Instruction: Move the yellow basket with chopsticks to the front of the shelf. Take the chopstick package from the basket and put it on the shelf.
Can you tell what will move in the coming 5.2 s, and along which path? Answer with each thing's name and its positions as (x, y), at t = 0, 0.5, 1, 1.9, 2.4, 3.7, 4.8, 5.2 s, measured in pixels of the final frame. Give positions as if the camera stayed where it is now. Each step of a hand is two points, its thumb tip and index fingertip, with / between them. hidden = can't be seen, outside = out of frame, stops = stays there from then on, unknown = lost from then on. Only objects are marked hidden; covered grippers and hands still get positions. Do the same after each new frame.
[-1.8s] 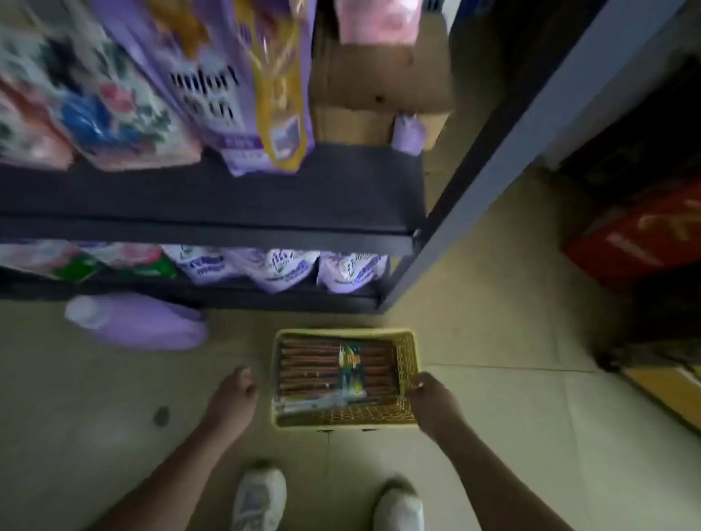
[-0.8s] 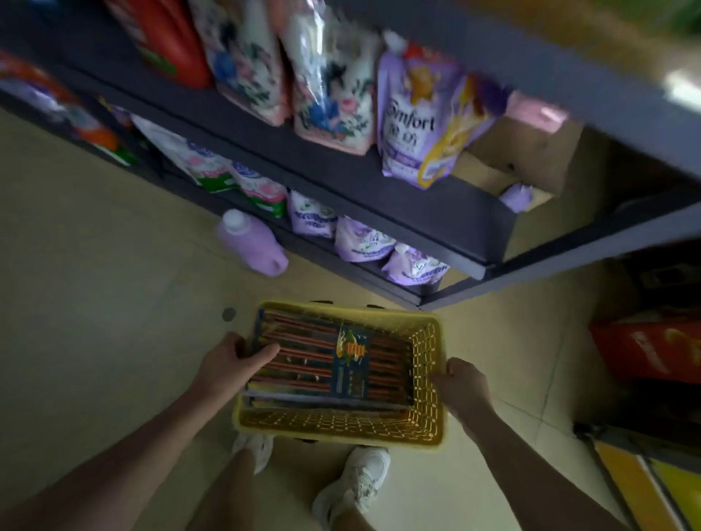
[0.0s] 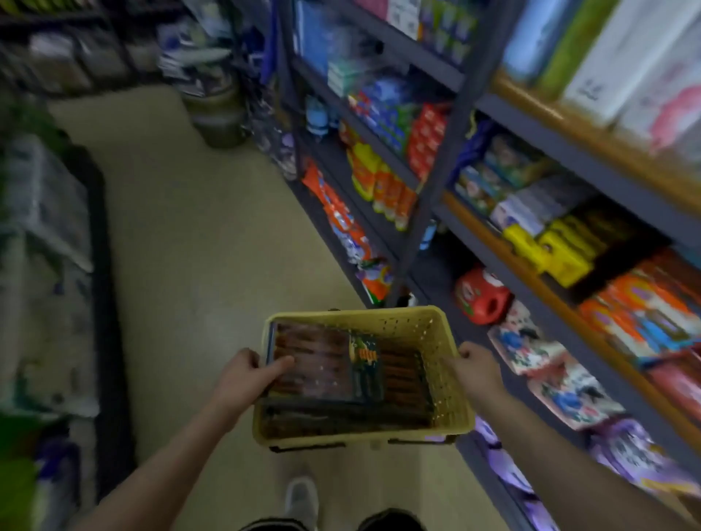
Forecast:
yellow plastic basket: (364, 378) (273, 209) (216, 107) (147, 12) outside (196, 24) stops
pack of brown chopsticks: (345, 367) (263, 204) (206, 106) (138, 10) outside (196, 22) (216, 8) outside
left hand: (292, 354)/(267, 367) (223, 197)/(206, 212) (172, 100)/(164, 118) (110, 0)/(106, 16) outside (192, 12)/(191, 18) outside/(206, 2) outside
right hand: (440, 358)/(467, 365) (333, 195)/(340, 193) (261, 97)/(264, 93) (180, 10)/(183, 8) (162, 1)/outside (207, 29)/(207, 32) (204, 10)/(211, 10) outside

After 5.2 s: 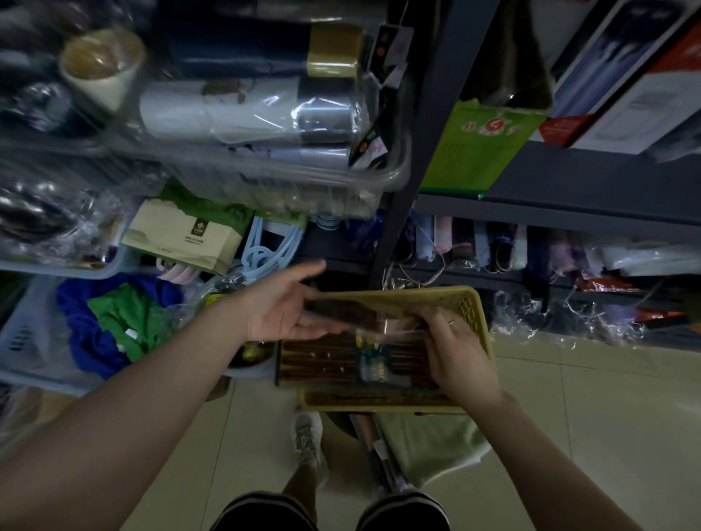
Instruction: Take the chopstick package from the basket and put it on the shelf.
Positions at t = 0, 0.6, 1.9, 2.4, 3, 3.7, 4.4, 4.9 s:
pack of brown chopsticks: (361, 316) (275, 373) (260, 343) (249, 333) (418, 372) hidden outside outside
pack of brown chopsticks: (356, 361) (356, 361) (316, 346) (359, 342) (664, 524) hidden hidden outside
left hand: (328, 266)/(341, 303) (214, 375)/(234, 352) (217, 361)/(220, 325) (214, 354)/(205, 322) (390, 409)/(382, 374) unknown
right hand: (425, 337)/(410, 310) (307, 371)/(354, 315) (363, 363)/(339, 328) (413, 315)/(393, 309) (669, 437)/(676, 419) unknown

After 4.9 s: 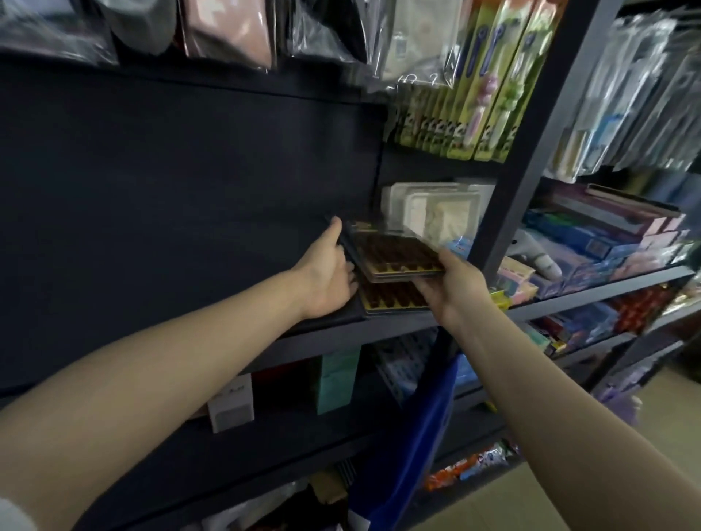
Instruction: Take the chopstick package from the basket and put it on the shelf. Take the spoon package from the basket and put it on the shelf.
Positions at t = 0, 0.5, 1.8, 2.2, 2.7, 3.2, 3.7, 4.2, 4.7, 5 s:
pack of brown chopsticks: (392, 250) (416, 289) hidden hidden hidden hidden hidden hidden hidden hidden
left hand: (343, 217)/(353, 247) (310, 299)/(322, 289) unknown
right hand: (434, 250)/(431, 252) (383, 292)/(369, 285) outside outside unknown

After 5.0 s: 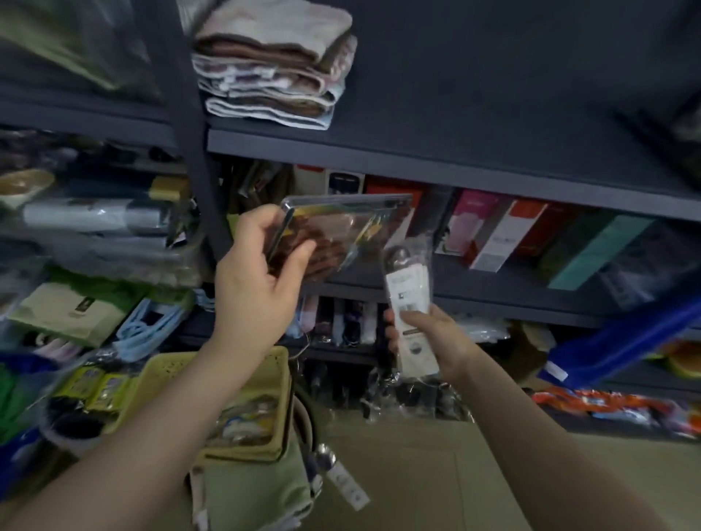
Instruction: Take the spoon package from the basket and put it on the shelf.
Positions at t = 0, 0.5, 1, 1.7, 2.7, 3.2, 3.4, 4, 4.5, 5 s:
pack of brown chopsticks: (337, 233) (493, 184) (482, 191) outside hidden hidden hidden hidden hidden hidden
packaged metal spoon: (411, 309) (512, 113) (494, 135) (494, 135) hidden hidden hidden hidden hidden hidden
packaged metal spoon: (342, 477) (342, 477) (342, 477) (342, 477) (342, 477) (342, 477) (342, 477) (386, 506) (394, 485) (421, 400)
left hand: (305, 240)/(282, 210) (438, 159)/(447, 116) (420, 142)/(423, 123) (691, 160)/(675, 147) (430, 418)/(433, 410) (358, 497)/(358, 490) (354, 494)/(355, 489) (356, 501)/(359, 497) (367, 492)/(368, 489) (405, 405)/(407, 401)
right hand: (398, 317)/(391, 307) (541, 147)/(530, 125) (579, 162)/(567, 153) outside (473, 394)/(463, 396) (390, 504)/(385, 501) (384, 512)/(383, 517) outside/(403, 503) (406, 503)/(408, 500) (421, 417)/(413, 412)

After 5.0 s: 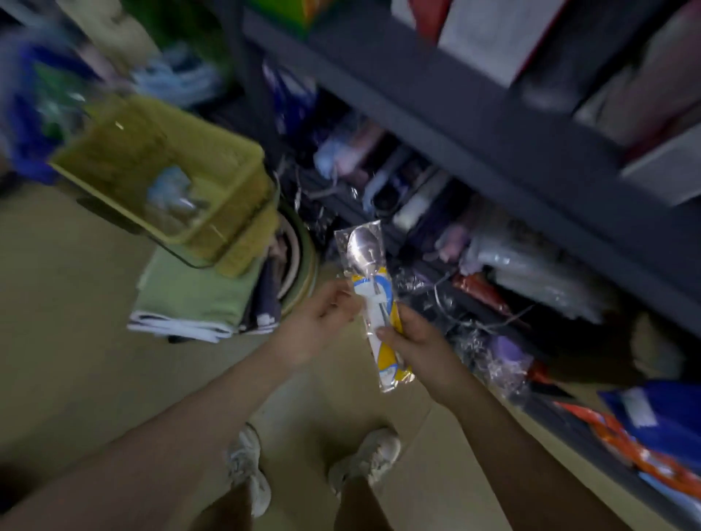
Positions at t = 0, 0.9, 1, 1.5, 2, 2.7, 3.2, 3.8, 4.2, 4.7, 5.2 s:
packaged metal spoon: (373, 307) (15, 142) (32, 134) (82, 124) (163, 139) (197, 200) (214, 217) (211, 223) (147, 99) outside outside
packaged metal spoons: hidden (168, 205) (195, 216) (204, 234) (232, 191) (234, 183) (247, 203) (252, 211) (230, 139) hidden hidden
left hand: (358, 301)/(363, 298) (22, 131)/(29, 130) (24, 122)/(54, 135) (79, 125)/(100, 115) (153, 141)/(170, 129) (186, 205)/(214, 192) (202, 226)/(226, 205) (205, 236)/(219, 223) (136, 131)/(144, 103) unknown
right hand: (377, 330)/(367, 317) (163, 203)/(171, 212) (177, 223)/(207, 217) (189, 238)/(213, 229) (205, 166)/(231, 193) (218, 172)/(238, 173) (231, 190)/(247, 186) (237, 193)/(255, 197) (210, 106)/(234, 118) unknown

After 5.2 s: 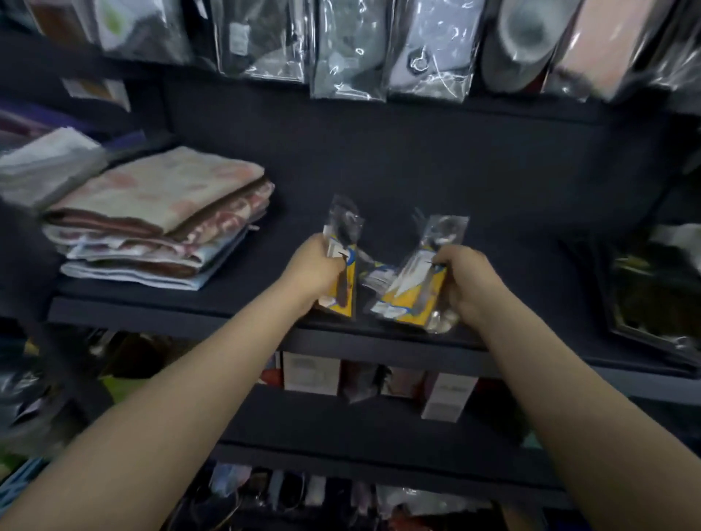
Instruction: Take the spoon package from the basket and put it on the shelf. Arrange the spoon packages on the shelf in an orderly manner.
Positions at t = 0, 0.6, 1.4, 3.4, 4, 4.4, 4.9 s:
packaged metal spoon: (342, 261) (355, 243) hidden hidden (342, 244) (342, 244) hidden
packaged metal spoons: (422, 276) (387, 252) hidden hidden (281, 300) hidden hidden
spoon package with white card: hidden hidden hidden outside outside (240, 293) (369, 238)
packaged metal spoon: hidden hidden hidden outside (154, 386) (353, 272) (408, 270)
left hand: (338, 263)/(344, 262) (346, 238)/(340, 220) outside outside (68, 438)/(71, 419) (251, 284)/(264, 260) (359, 234)/(365, 226)
right hand: (430, 262)/(427, 262) (384, 286)/(399, 257) (52, 521)/(59, 525) outside (215, 374)/(201, 373) (372, 265)/(370, 263) (422, 252)/(417, 246)

